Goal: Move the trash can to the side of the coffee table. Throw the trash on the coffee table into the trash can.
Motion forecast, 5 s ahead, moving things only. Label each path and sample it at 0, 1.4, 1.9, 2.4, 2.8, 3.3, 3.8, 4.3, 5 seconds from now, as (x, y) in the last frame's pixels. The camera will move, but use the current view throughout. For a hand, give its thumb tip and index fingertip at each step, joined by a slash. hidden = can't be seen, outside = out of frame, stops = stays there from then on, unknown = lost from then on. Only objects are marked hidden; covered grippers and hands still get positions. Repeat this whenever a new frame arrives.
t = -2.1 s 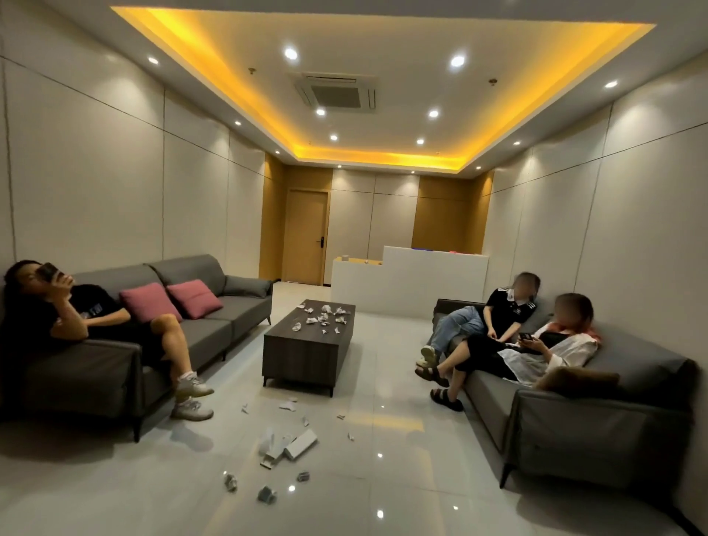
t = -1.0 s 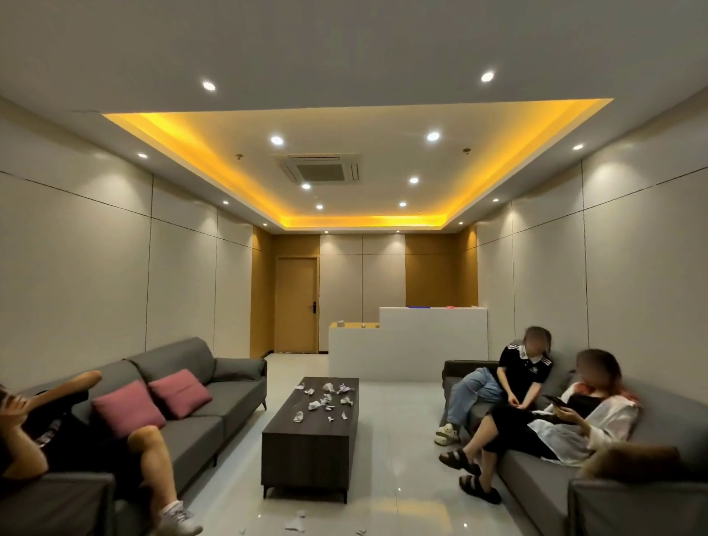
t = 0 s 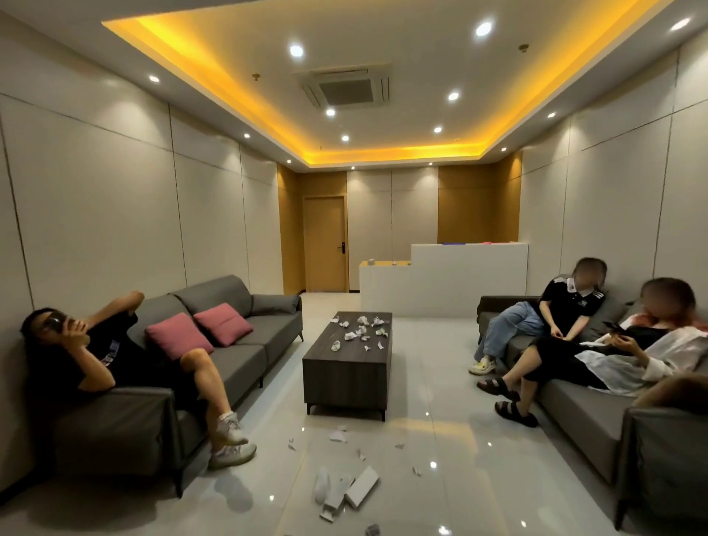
black trash can: hidden hidden hidden hidden (404, 470) (420, 387) (446, 346) (459, 314) (436, 304)

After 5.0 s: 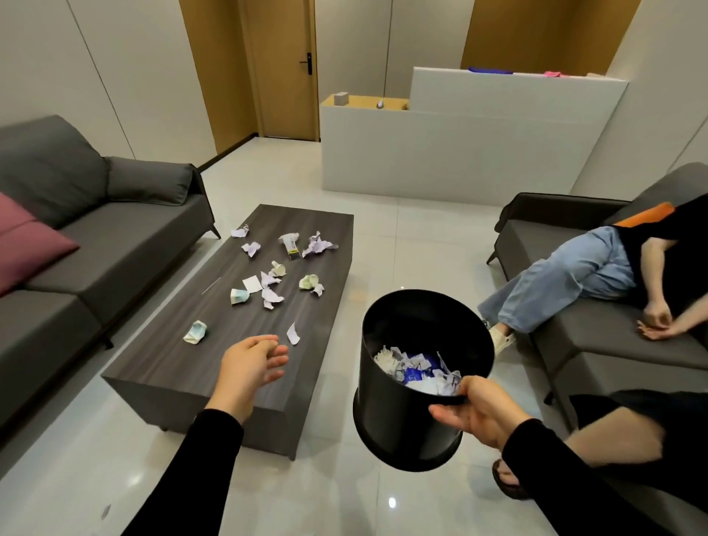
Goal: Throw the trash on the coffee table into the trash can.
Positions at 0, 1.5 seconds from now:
black trash can: (421, 378) (358, 302)
left hand: (269, 343)/(278, 337) (293, 279)/(296, 274)
right hand: (456, 400)/(439, 387) (378, 309)/(371, 311)

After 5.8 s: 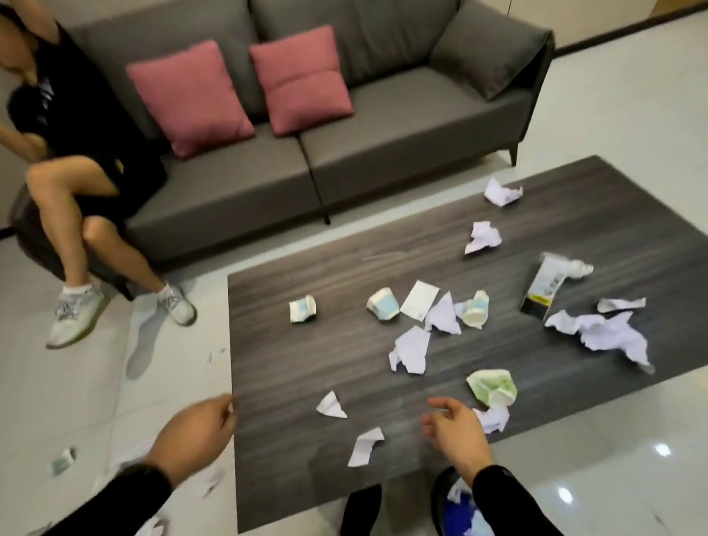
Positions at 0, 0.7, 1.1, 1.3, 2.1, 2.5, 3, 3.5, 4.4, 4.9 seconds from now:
small triangular paper scrap: (331, 406) (335, 409) (324, 337) (319, 306) (376, 310) hidden hidden hidden hidden hidden
small folded paper scrap: (365, 446) (358, 435) (384, 348) (386, 349) (437, 339) hidden hidden hidden hidden hidden
crushed blue paper cup: (302, 308) (302, 308) (305, 306) (310, 300) (406, 377) (492, 445) (498, 522) hidden hidden hidden
crushed blue paper cup: (383, 304) (383, 304) (383, 304) (383, 304) (389, 303) (527, 418) (510, 508) hidden hidden hidden
torn white paper piece: (410, 349) (410, 349) (410, 338) (413, 339) (431, 346) (562, 453) outside hidden hidden hidden
flat white card: (419, 300) (419, 300) (419, 300) (419, 300) (419, 300) (419, 300) (419, 300) (419, 300) (436, 303) (470, 313)
pointed crumpled white paper: (444, 315) (444, 315) (444, 315) (444, 315) (444, 315) (444, 315) (444, 315) (444, 315) (441, 314) (472, 302)
crushed blue paper cup: (475, 309) (475, 309) (475, 309) (475, 309) (475, 309) (475, 309) (475, 309) (475, 309) (475, 309) (469, 335)
crushed green paper cup: (492, 387) (492, 387) (492, 387) (492, 387) (492, 387) (492, 387) (492, 387) (503, 383) (527, 320) (502, 308)
small crumpled white paper: (492, 419) (492, 419) (492, 419) (492, 419) (492, 419) (492, 419) (492, 419) (492, 419) (489, 370) (488, 345)
left hand: (235, 402)/(239, 400) (336, 409)/(333, 400) (310, 316)/(304, 322) (320, 310)/(319, 313) (390, 306)/(389, 309) (515, 423)/(504, 418) (513, 535)/(501, 494) (502, 399)/(512, 406) (438, 317)/(432, 304) (477, 311)/(478, 307)
right hand: (437, 427)/(425, 413) (360, 427)/(368, 430) (386, 351)/(393, 354) (376, 363)/(401, 355) (433, 347)/(432, 344) (566, 454)/(568, 455) outside (517, 422)/(536, 412) (510, 315)/(529, 324) (504, 303)/(481, 315)

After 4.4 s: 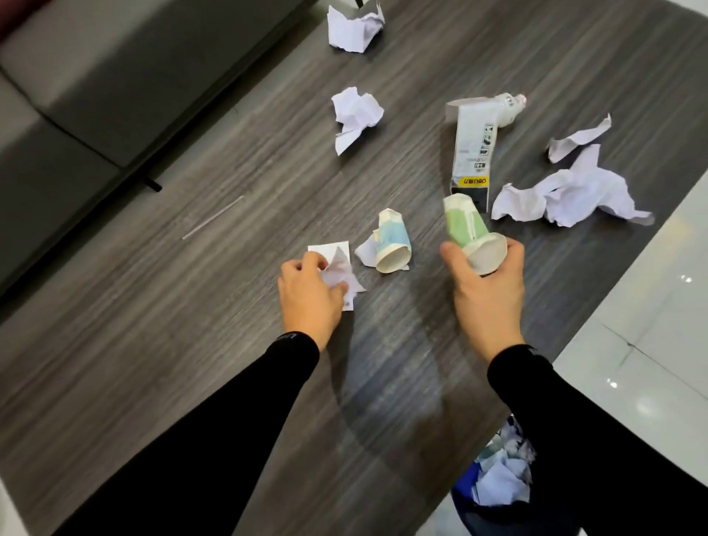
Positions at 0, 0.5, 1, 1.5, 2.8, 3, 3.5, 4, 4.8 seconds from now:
black trash can: (503, 486) (503, 486) (503, 486) (503, 486) (614, 396) (624, 381) (618, 380) stops
flat white card: (330, 256) (383, 248) (481, 332) (514, 482) (584, 405) (584, 405) (584, 405) hidden hidden
pointed crumpled white paper: (342, 276) (379, 239) (519, 337) (554, 528) hidden hidden hidden hidden hidden
crushed blue paper cup: (392, 241) (396, 289) (525, 402) hidden hidden hidden hidden hidden hidden
crushed green paper cup: (473, 233) (426, 229) (603, 340) outside (695, 408) (695, 408) hidden hidden hidden
small crumpled white paper: (446, 334) (428, 297) (571, 419) hidden hidden hidden hidden hidden hidden
white, yellow and black box: (473, 151) (473, 151) (473, 151) (473, 151) (473, 151) (473, 151) (473, 151) (473, 151) (467, 190)
large crumpled white paper: (575, 193) (575, 193) (575, 193) (575, 193) (575, 193) (575, 193) (575, 193) (578, 185) (588, 144)
left hand: (340, 282)/(322, 265) (391, 250)/(390, 240) (529, 366)/(521, 325) (555, 527)/(560, 494) (583, 403)/(588, 393) (603, 380)/(620, 376) (626, 241)/(639, 230) (444, 180)/(461, 170) (496, 129)/(438, 112)
right hand: (446, 241)/(480, 241) (428, 222)/(400, 252) (587, 352)/(523, 342) outside/(579, 530) (612, 460)/(607, 450) (624, 443)/(610, 435) outside (517, 200)/(569, 178) (585, 156)/(588, 159)

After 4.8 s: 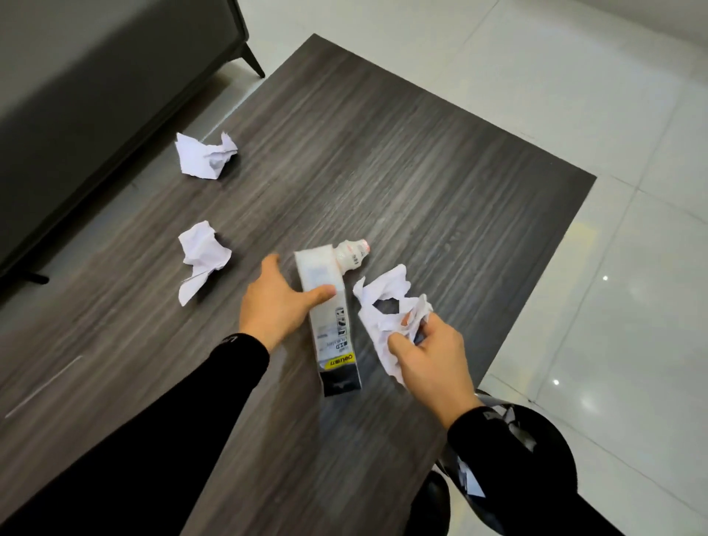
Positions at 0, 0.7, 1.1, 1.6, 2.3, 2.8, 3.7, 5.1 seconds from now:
black trash can: (520, 459) (520, 459) (520, 459) (520, 459) (520, 459) hidden hidden (502, 464)
white, yellow and black box: (329, 318) (510, 470) (478, 498) (484, 468) stops
small white plastic bottle: (352, 254) (639, 390) hidden hidden hidden hidden hidden hidden
large crumpled white paper: (393, 325) (602, 496) (580, 523) (551, 500) hidden hidden hidden hidden
curled white paper strip: (383, 284) (383, 284) (383, 284) (383, 284) (369, 288) (279, 216) (273, 242) hidden
crumpled white paper: (202, 259) (202, 259) (202, 259) (202, 259) (202, 259) (215, 250) (208, 252) hidden
crumpled white paper: (205, 156) (205, 156) (205, 156) (205, 156) (205, 156) (205, 156) (262, 241) hidden
left hand: (329, 285)/(280, 258) (669, 443)/(682, 448) (583, 489)/(583, 491) (526, 449)/(532, 452) (277, 311)/(289, 304) (233, 270)/(228, 239) (217, 269)/(219, 242) (500, 432)/(494, 418)
right hand: (393, 334)/(395, 338) (596, 485)/(608, 506) (578, 513)/(573, 527) (555, 516)/(556, 474) (342, 309)/(366, 269) (263, 220)/(262, 191) (264, 243)/(284, 236) (509, 515)/(497, 513)

